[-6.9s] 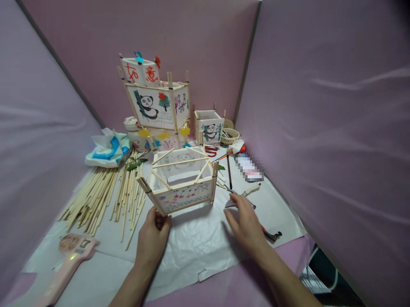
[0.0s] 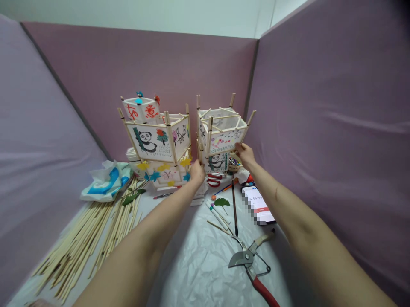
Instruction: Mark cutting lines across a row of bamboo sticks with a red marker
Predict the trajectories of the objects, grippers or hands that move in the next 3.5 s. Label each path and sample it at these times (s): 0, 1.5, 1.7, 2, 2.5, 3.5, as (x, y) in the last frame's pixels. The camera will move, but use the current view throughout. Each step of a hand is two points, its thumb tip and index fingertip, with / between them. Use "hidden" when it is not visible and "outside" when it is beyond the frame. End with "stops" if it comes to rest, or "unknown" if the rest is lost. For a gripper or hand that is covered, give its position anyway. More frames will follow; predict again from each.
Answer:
bamboo and paper lantern with colorful dots and butterfly: (222, 131) (224, 119) (221, 117) (213, 125) (211, 132) (212, 136)
left hand: (202, 165)/(203, 164) (209, 167)/(206, 167) (210, 167)/(206, 166) (206, 169)/(207, 167) (205, 170)/(204, 165) outside
right hand: (235, 141)/(235, 148) (237, 124)/(238, 128) (234, 121)/(237, 127) (228, 128)/(228, 135) (225, 138)/(230, 137) (178, 255)/(176, 252)

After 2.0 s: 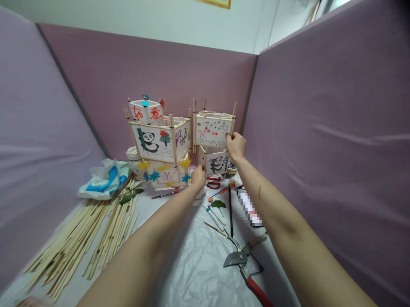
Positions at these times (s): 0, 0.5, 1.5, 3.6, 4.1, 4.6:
bamboo and paper lantern with colorful dots and butterfly: (213, 130) (211, 136) (213, 140) stops
bundle of bamboo sticks: hidden hidden hidden hidden (65, 234) (70, 276)
left hand: (204, 171)/(205, 170) (204, 172)/(203, 168) outside unknown
right hand: (227, 133)/(227, 139) (224, 143)/(229, 142) (175, 254)/(173, 251) (167, 264)/(162, 269) (169, 264)/(161, 268) (164, 260)/(163, 255)

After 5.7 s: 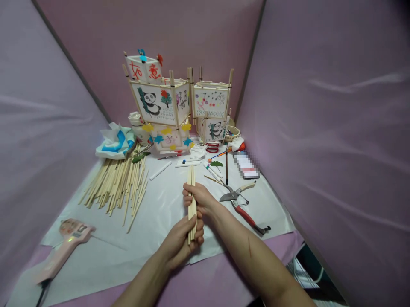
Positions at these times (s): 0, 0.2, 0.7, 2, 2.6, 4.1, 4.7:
left hand: (200, 214)/(200, 217) (201, 220)/(201, 217) (200, 223)/(204, 217) (195, 222)/(200, 210) (194, 216)/(194, 213) (196, 220)/(201, 218) (189, 217)/(200, 218)
right hand: (180, 183)/(186, 188) (182, 188)/(185, 192) (184, 185)/(180, 191) (185, 197)/(184, 195) (185, 190)/(190, 193) (195, 172)/(197, 162) (197, 178)/(197, 180)

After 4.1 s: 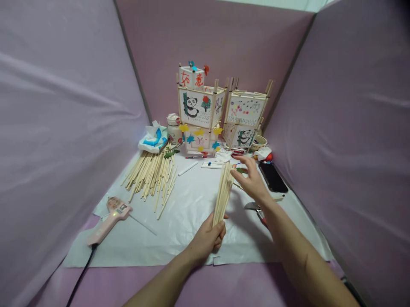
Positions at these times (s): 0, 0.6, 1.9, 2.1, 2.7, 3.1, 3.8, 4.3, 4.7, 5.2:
bundle of bamboo sticks: (222, 200) (223, 205) (218, 200) (221, 206) (222, 208) (221, 209) (224, 210) (225, 185) (223, 191) (222, 193)
left hand: (226, 219)/(227, 219) (220, 214)/(226, 219) (225, 215)/(224, 216) (226, 215)/(226, 216) (222, 218)/(230, 218) (226, 221)/(231, 220) (227, 226)/(237, 225) (235, 212)/(235, 215) (230, 214)/(231, 212) (231, 213)/(234, 214)
right hand: (228, 172)/(230, 163) (228, 178)/(229, 180) (218, 194)/(217, 197) (221, 193)/(220, 200) (225, 195)/(223, 201) (222, 197)/(220, 202) (217, 196)/(216, 194) (217, 190)/(213, 183) (214, 193)/(209, 185) (217, 194)/(209, 192)

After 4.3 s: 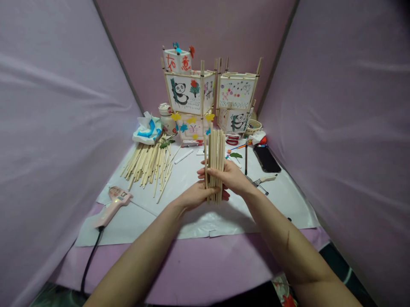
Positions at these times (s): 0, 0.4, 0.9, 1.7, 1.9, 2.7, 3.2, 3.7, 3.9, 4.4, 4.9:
bundle of bamboo sticks: (215, 166) (213, 172) (212, 174) (216, 175) (215, 175) (210, 185) (209, 187) (210, 188) (212, 190) (209, 195) (202, 177)
single bamboo stick: hidden hidden hidden hidden hidden hidden hidden (220, 196) (221, 190) (171, 120) (149, 157)
left hand: (224, 189)/(226, 194) (221, 193)/(224, 192) (223, 192)/(226, 193) (225, 192)/(228, 193) (224, 194)/(229, 195) (222, 198)/(224, 195) (221, 198)/(224, 195) (222, 199)/(224, 196) (222, 203)/(225, 199) (218, 201)/(220, 200) (214, 188)/(215, 186)
right hand: (205, 170)/(203, 165) (203, 172)/(199, 167) (203, 172)/(198, 172) (210, 170)/(202, 165) (208, 171)/(202, 171) (216, 176)/(220, 182) (217, 179)/(219, 185) (218, 180)/(218, 183) (222, 162)/(223, 163) (158, 120)/(164, 120) (214, 146)/(217, 145)

